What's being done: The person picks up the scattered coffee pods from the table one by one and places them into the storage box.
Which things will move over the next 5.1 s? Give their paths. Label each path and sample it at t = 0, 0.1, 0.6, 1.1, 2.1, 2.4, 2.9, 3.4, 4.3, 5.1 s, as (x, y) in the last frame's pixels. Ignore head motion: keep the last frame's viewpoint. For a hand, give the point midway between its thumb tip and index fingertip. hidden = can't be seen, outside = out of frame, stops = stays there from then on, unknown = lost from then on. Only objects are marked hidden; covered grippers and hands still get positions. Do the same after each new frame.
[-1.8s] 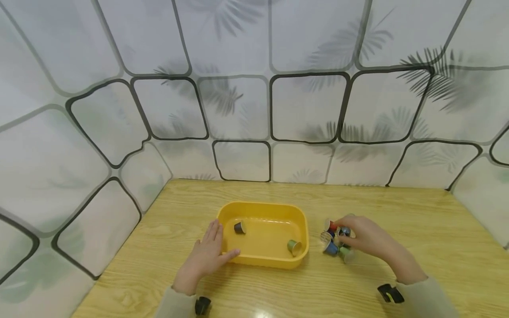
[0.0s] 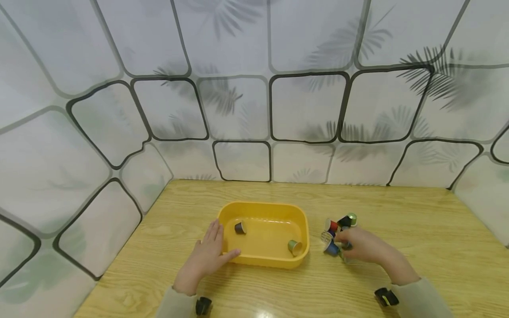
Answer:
light green coffee pod: (344, 254) (344, 254) (345, 252) (345, 252) (347, 253) (346, 250) (339, 240) (332, 233) (301, 220) (280, 207)
right hand: (337, 250) (337, 251) (337, 253) (339, 253) (343, 259) (341, 255) (333, 242) (326, 234) (295, 223) (274, 211)

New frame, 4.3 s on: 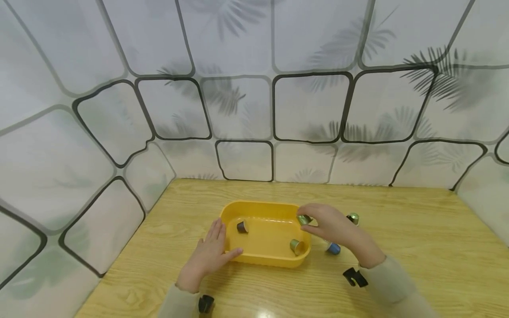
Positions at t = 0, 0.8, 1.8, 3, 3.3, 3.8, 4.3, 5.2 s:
light green coffee pod: (304, 219) (283, 207) hidden (239, 244) hidden hidden hidden hidden
right hand: (297, 222) (277, 210) (247, 229) (240, 247) stops

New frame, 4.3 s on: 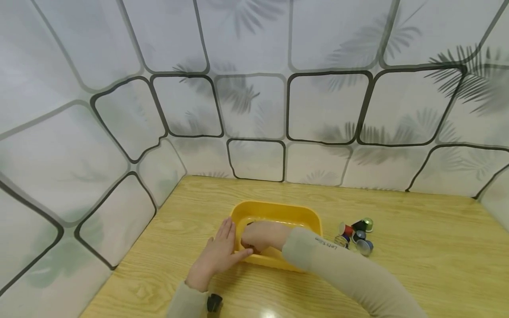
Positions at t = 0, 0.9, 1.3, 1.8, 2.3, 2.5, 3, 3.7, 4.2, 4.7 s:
right hand: (254, 251) (251, 250) (253, 243) (252, 234) (258, 223) (262, 219) (271, 216) (296, 216) (319, 216) (339, 220)

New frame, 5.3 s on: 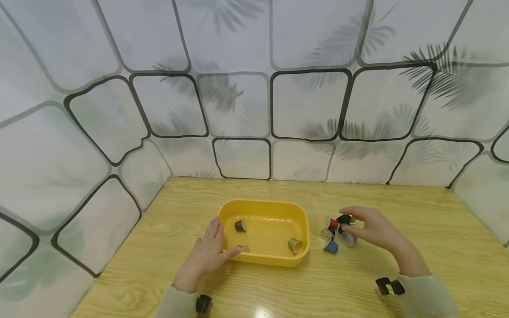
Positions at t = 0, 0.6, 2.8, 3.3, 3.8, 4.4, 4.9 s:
dark blue coffee pod with silver lid: (349, 239) (349, 239) (350, 243) (350, 240) (348, 233) (344, 229) (336, 223)
right hand: (339, 221) (345, 226) (346, 245) (345, 242) (344, 234) (340, 228) (332, 224)

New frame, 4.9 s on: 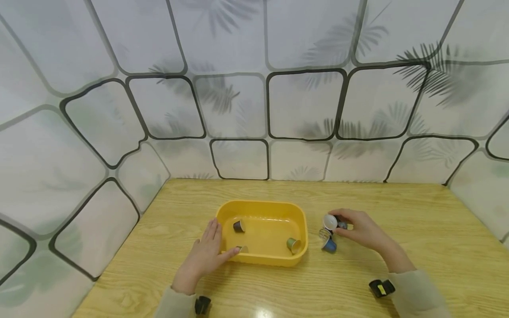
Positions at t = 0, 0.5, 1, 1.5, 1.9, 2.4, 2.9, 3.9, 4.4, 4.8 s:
dark blue coffee pod with silver lid: (332, 222) (331, 214) (334, 210) (326, 207) (306, 203) (282, 205) (275, 214) (274, 228) (276, 231) (277, 232)
right hand: (330, 223) (330, 214) (333, 211) (325, 207) (305, 202) (282, 205) (273, 215) (272, 229) (273, 232) (274, 234)

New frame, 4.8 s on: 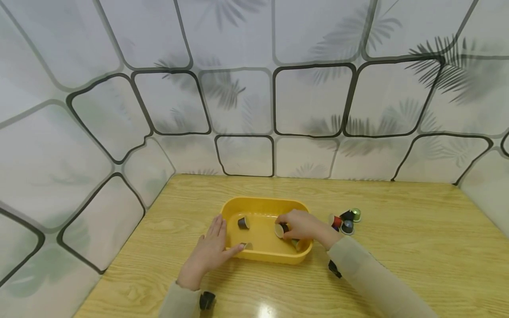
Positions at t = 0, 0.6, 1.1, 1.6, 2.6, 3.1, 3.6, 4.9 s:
right hand: (278, 232) (278, 232) (278, 232) (277, 230) (287, 220) (308, 217) (322, 223) (342, 225)

